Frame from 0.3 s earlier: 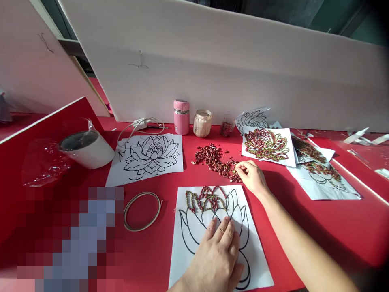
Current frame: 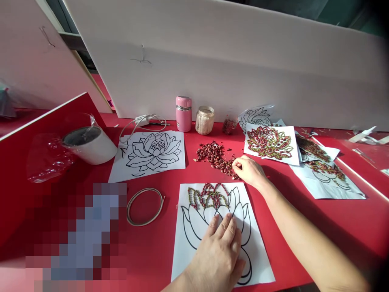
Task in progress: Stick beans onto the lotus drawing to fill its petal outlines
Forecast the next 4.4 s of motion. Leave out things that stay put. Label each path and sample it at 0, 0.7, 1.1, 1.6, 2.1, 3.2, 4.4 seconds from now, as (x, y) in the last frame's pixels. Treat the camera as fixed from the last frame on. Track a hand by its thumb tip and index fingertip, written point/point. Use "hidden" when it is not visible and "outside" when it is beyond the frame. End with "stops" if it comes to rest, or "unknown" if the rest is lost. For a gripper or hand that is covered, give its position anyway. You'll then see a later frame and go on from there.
small red bean: hidden hidden (235, 170) (234, 180) (231, 193) stops
right hand: (236, 166)/(235, 169) (239, 162)/(237, 162) (237, 170)/(237, 170) (236, 183)/(235, 183) (233, 192)/(231, 193) (234, 191)/(233, 190) (232, 191)/(232, 194)

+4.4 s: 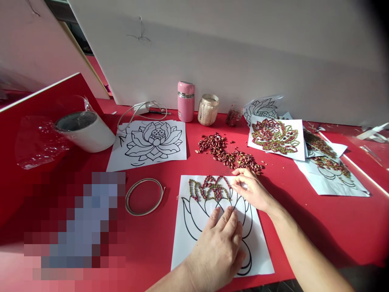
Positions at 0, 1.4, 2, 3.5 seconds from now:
left hand: (244, 250)/(244, 224) (246, 252)/(243, 224) (245, 253)/(244, 223) (240, 270)/(239, 248)
right hand: (234, 185)/(234, 188) (234, 182)/(234, 180) (240, 154)/(239, 155) (242, 161)/(241, 158)

